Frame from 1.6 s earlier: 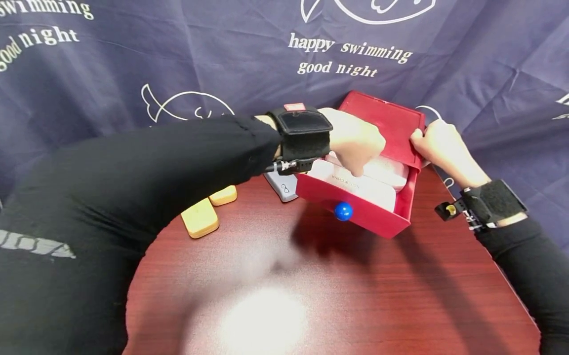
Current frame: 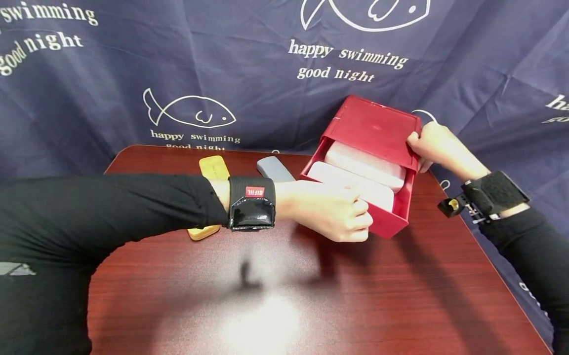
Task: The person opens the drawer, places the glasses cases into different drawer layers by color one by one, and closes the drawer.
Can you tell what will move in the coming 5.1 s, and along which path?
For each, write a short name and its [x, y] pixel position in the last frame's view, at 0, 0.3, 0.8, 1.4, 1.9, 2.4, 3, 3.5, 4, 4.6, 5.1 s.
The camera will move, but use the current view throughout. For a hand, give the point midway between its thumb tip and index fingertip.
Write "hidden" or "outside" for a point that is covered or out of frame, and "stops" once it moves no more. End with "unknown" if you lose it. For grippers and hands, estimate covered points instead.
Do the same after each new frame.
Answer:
red drawer with blue knob: [362, 194] [362, 195] [362, 194] [362, 189] [360, 188] [359, 188] [361, 179] [363, 174] [365, 169] stops
left hand: [357, 218] [351, 215] [351, 212] [357, 203] [358, 201] [360, 201] [362, 186] [364, 182] [370, 177] stops

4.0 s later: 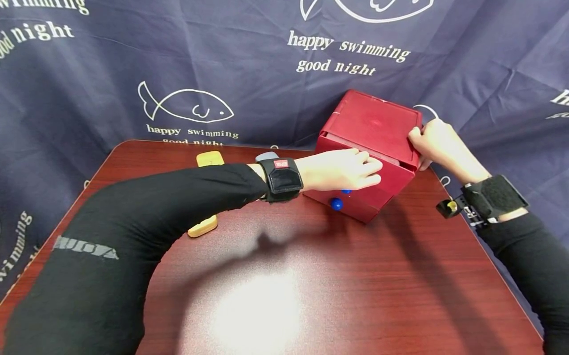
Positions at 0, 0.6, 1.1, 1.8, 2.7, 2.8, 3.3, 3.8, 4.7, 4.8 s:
left hand: [371, 174] [370, 173] [368, 175] [369, 174] [362, 169] [360, 170] [350, 186] [351, 189] [356, 189] [357, 190]

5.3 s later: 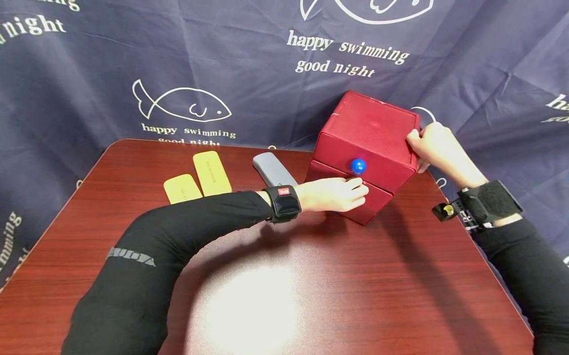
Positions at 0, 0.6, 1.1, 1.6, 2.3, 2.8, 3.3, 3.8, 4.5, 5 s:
red drawer with blue knob: [349, 201] [346, 196] [345, 199] [343, 205] [339, 214] stops
left hand: [358, 194] [354, 205] [352, 219] [352, 232] [346, 251] [339, 257] [333, 255] [328, 237] [293, 154] [275, 162]

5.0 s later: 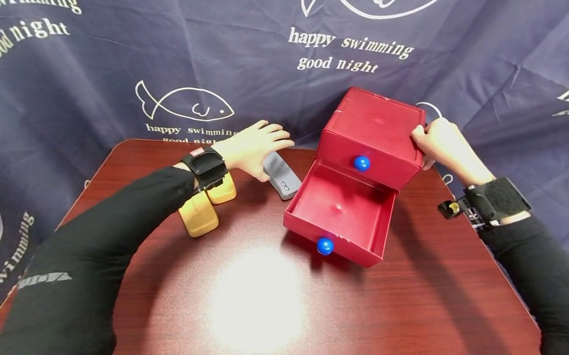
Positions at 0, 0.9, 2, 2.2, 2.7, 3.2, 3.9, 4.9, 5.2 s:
gray glasses case: [281, 175] [282, 178] [277, 180] [276, 180] [273, 184] [269, 190] [260, 184] [280, 168] [303, 175]
left hand: [278, 160] [272, 171] [265, 180] [262, 181] [255, 180] [250, 185] [245, 188] [261, 170] [284, 175]

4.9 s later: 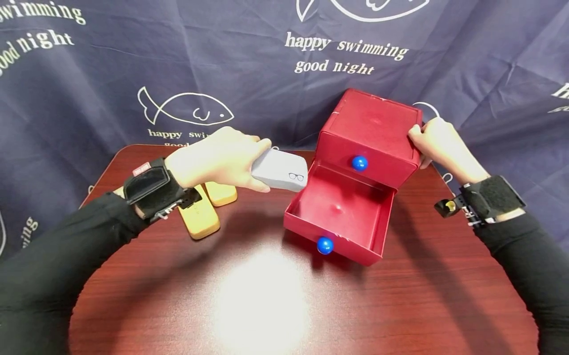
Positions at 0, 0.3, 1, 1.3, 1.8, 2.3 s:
gray glasses case: [277, 169] [299, 174] [334, 191] [336, 190] [340, 196] [342, 199]
left hand: [260, 171] [282, 176] [318, 185] [321, 183] [325, 191] [328, 194]

